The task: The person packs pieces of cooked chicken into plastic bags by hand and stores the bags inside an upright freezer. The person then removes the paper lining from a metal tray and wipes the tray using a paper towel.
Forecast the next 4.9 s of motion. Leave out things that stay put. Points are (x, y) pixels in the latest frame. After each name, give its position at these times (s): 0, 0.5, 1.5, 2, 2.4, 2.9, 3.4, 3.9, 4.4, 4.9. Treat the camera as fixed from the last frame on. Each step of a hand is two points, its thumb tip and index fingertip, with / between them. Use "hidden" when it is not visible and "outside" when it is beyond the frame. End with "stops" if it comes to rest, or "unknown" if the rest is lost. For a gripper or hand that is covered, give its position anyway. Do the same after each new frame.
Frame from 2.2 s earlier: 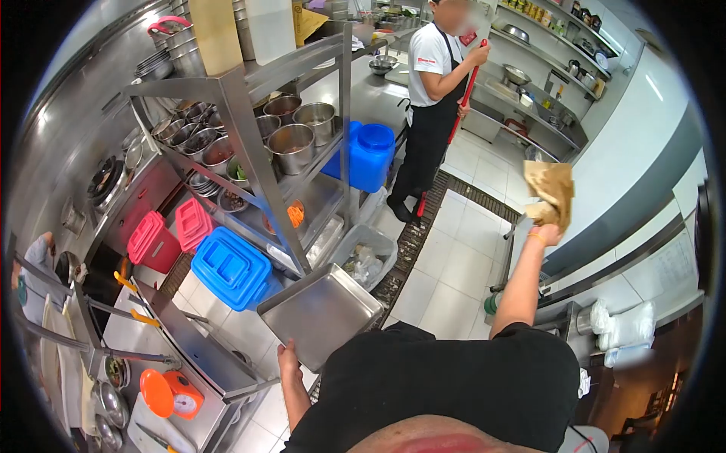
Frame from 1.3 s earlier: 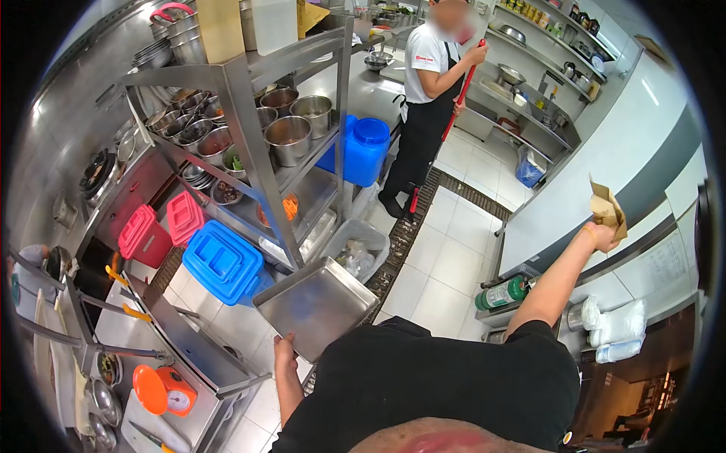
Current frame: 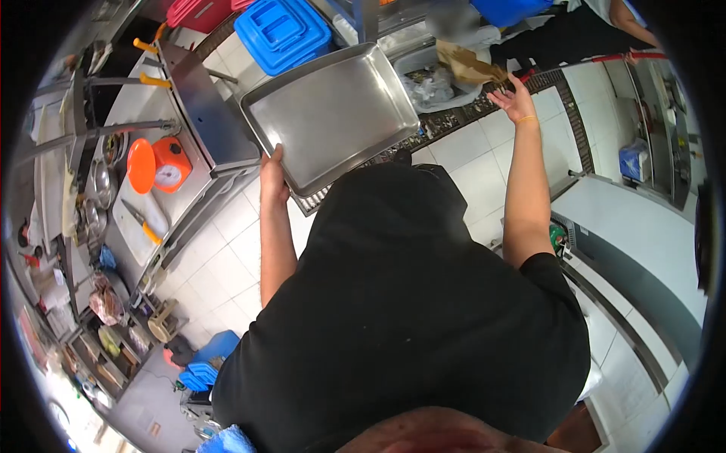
metal tray: (329, 117) (327, 109) (307, 106) (356, 110) (364, 126) (369, 117) (372, 122) (376, 124) (379, 120) (371, 122)
brown paper lining: (471, 66) (436, 76) stops
left hand: (280, 143)/(280, 143) (264, 156)/(270, 151) (270, 140)/(272, 142) (339, 159)/(339, 165) (360, 175)/(360, 179) (362, 171)/(370, 170) (367, 177)/(372, 174) (373, 177)/(372, 180) (374, 173)/(372, 175) (365, 175)/(363, 177)
right hand: (510, 77)/(508, 79) (468, 93)/(464, 97) unknown

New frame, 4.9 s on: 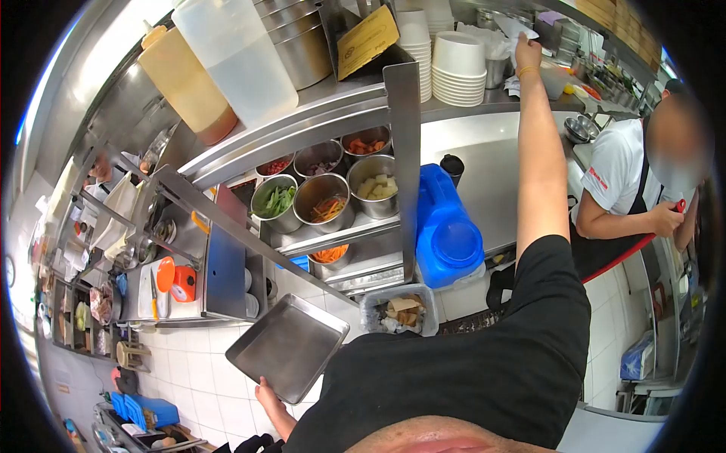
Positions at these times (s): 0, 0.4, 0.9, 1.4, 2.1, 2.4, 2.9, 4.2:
metal tray: (287, 348) (282, 349) (246, 343) (239, 366) (239, 354) (241, 355) (252, 360) (221, 358)
white paper towel: (514, 29) (533, 39) (368, 263) (241, 323) (251, 391) (313, 337) (220, 359) (288, 330)
left hand: (262, 377)/(265, 377) (255, 383)/(261, 381) (222, 375)/(224, 368) (214, 381)/(214, 366) (214, 382)/(213, 367) (216, 382)/(218, 367) (223, 384)/(223, 367) (200, 393)/(192, 374)
right hand: (521, 33)/(520, 37) (520, 44)/(521, 46) (360, 266)/(366, 247) (234, 323)/(245, 314) (257, 393)/(257, 389) (318, 336)/(318, 331) (232, 368)/(224, 360) (292, 347)/(289, 334)

